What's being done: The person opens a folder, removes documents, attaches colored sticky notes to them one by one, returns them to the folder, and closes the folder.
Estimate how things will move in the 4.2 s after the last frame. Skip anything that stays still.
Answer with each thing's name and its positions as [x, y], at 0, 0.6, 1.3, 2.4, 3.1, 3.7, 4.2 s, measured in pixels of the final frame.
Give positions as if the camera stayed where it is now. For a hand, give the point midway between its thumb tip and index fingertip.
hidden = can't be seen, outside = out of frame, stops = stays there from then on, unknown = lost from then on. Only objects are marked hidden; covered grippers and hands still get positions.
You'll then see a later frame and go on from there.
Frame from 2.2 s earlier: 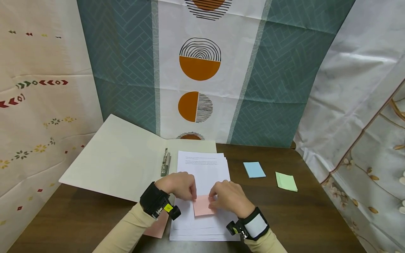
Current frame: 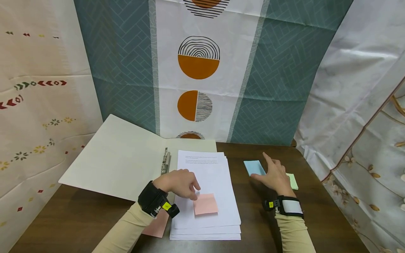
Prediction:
blue sticky note pad: [254, 168] [253, 168] [252, 170] [253, 166] [250, 153] [240, 154] [223, 162]
left hand: [196, 197] [196, 197] [195, 197] [197, 186] [201, 179] [201, 176] [202, 162]
right hand: [257, 164] [248, 167] [250, 175] [251, 167] [248, 154] [240, 157] [223, 165]

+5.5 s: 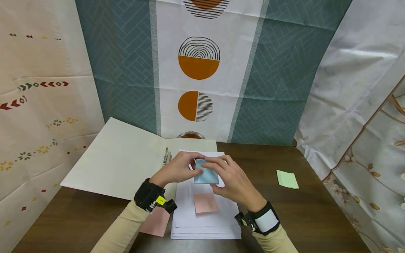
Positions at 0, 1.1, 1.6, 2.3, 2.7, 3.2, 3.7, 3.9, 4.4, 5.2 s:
blue sticky note pad: [206, 173] [199, 149] [208, 159] [214, 161] [210, 167] [210, 166] [210, 167] [210, 166] [199, 151] [209, 163]
left hand: [203, 167] [192, 151] [201, 159] [203, 161] [206, 171] [205, 170] [206, 171] [205, 169] [196, 157] [208, 174]
right hand: [204, 176] [220, 159] [218, 163] [225, 162] [220, 166] [221, 165] [220, 165] [220, 163] [220, 159] [208, 165]

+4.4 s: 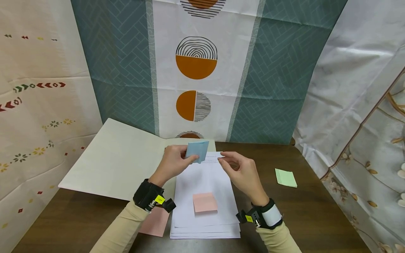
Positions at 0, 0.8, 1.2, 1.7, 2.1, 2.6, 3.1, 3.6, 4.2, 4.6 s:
blue sticky note pad: [197, 151] [207, 163] [208, 164] [207, 164] [206, 161] [206, 160] [203, 157] [201, 156] [188, 146] [186, 151]
single blue sticky note: hidden hidden hidden [216, 163] [219, 162] [223, 162] [224, 162] [223, 162] [232, 158] [232, 158]
left hand: [194, 156] [206, 174] [207, 177] [206, 176] [205, 172] [205, 167] [200, 164] [197, 163] [182, 153] [178, 157]
right hand: [218, 159] [207, 164] [207, 167] [211, 166] [217, 165] [220, 164] [223, 166] [225, 167] [232, 161] [233, 161]

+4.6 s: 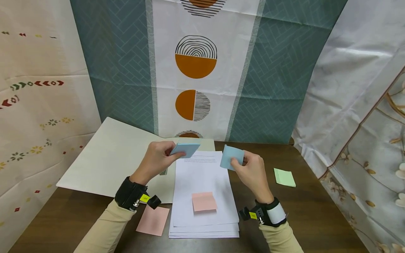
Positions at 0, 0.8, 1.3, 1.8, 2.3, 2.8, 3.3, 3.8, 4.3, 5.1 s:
blue sticky note pad: [185, 150] [162, 163] [160, 188] [156, 203] stops
single blue sticky note: [232, 157] [235, 156] [235, 156] [235, 156] [235, 157] [234, 156] [228, 154] [211, 160] [207, 162] [202, 162]
left hand: [178, 157] [159, 168] [159, 187] [157, 201] [152, 200] [167, 181] [173, 164] [194, 160] [196, 161] [193, 157]
right hand: [232, 160] [236, 159] [235, 158] [236, 158] [235, 158] [236, 159] [229, 160] [214, 163] [211, 169] [207, 167]

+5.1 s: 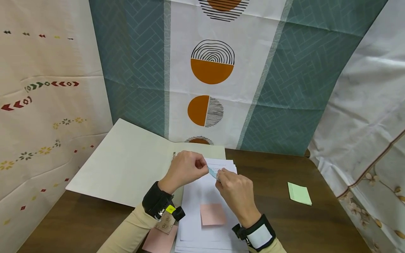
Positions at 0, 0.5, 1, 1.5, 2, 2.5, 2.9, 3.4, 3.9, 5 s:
single blue sticky note: [213, 173] [205, 156] [217, 169] [220, 172] [224, 175] [224, 188] stops
left hand: [203, 167] [191, 153] [203, 159] [206, 162] [211, 168] [210, 181] [209, 184] stops
right hand: [218, 178] [230, 171] [226, 169] [228, 168] [231, 172] [230, 184] [229, 186] [232, 188] [222, 184] [227, 184]

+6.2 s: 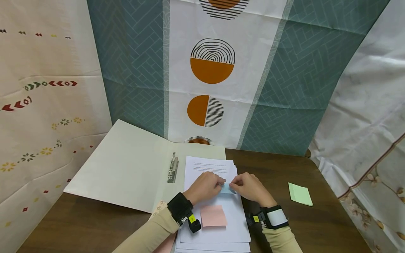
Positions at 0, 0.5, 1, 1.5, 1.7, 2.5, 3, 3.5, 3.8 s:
left hand: [220, 184] [213, 183] [216, 183] [210, 183] stops
right hand: [228, 188] [229, 188] [229, 188] [229, 188] [229, 185] [232, 184] [232, 186] [231, 177] [233, 175]

